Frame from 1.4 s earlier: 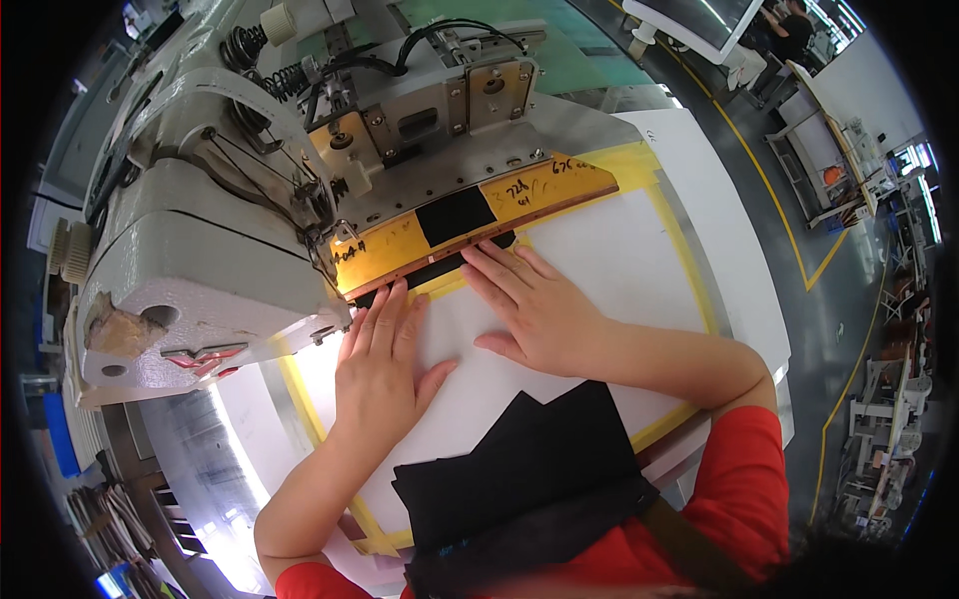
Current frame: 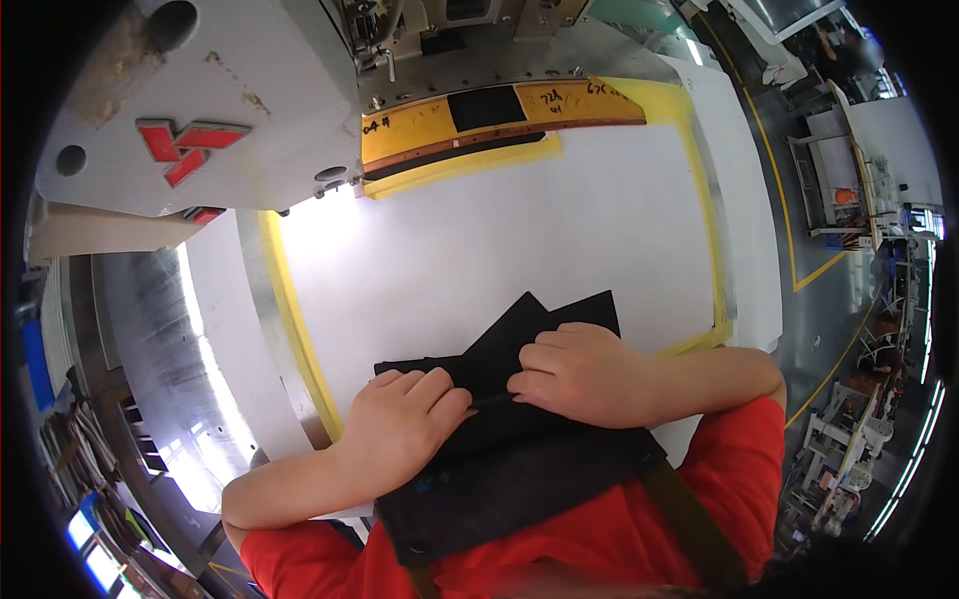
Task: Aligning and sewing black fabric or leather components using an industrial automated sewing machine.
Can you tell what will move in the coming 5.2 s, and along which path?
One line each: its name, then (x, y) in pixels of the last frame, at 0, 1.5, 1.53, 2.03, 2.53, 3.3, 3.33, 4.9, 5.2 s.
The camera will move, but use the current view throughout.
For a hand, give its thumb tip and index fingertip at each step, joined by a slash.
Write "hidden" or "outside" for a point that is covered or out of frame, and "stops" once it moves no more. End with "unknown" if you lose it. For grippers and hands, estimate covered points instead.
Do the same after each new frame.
black fabric panel: (494, 392) (459, 239) (458, 239) (452, 237) (453, 232) (456, 225) (456, 226) (450, 232) (451, 232)
left hand: (464, 417)/(457, 402) (438, 268)/(414, 202) (438, 268)/(413, 202) (435, 264)/(409, 196) (433, 265)/(408, 194) unknown
right hand: (525, 402)/(526, 386) (419, 178)/(430, 157) (417, 176)/(433, 160) (412, 176)/(437, 163) (434, 166)/(472, 155) (518, 221)/(517, 165) (518, 221)/(517, 164) (481, 232)/(476, 171) (488, 232)/(474, 172)

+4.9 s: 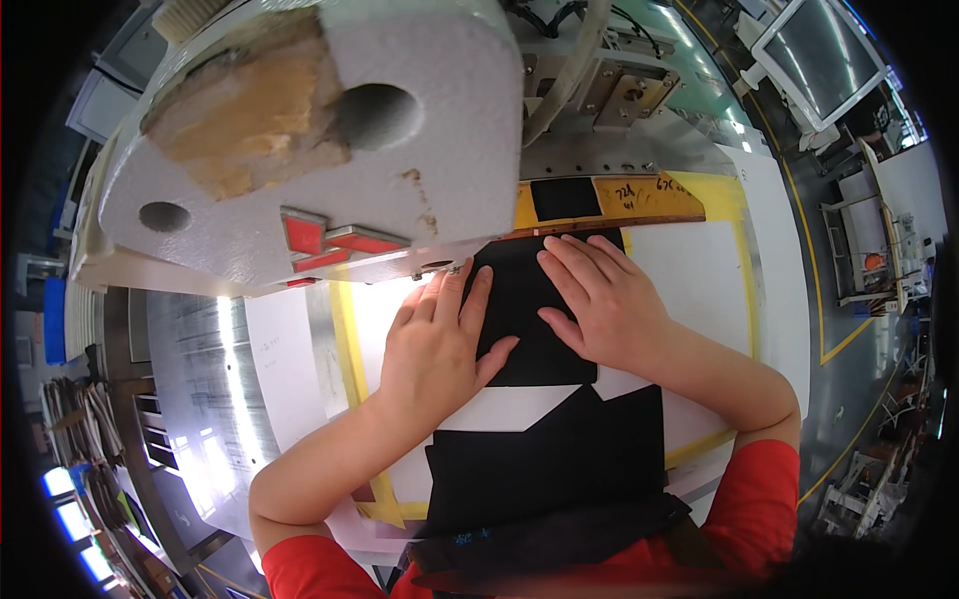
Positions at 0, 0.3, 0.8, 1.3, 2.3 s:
left hand: (508, 339)/(484, 269) (505, 340)/(488, 269) (485, 341)/(474, 271) (484, 332)/(469, 271) (565, 337)/(562, 268)
right hand: (546, 312)/(548, 253) (550, 312)/(546, 254) (542, 315)/(538, 258) (544, 313)/(538, 260) (597, 316)/(592, 260)

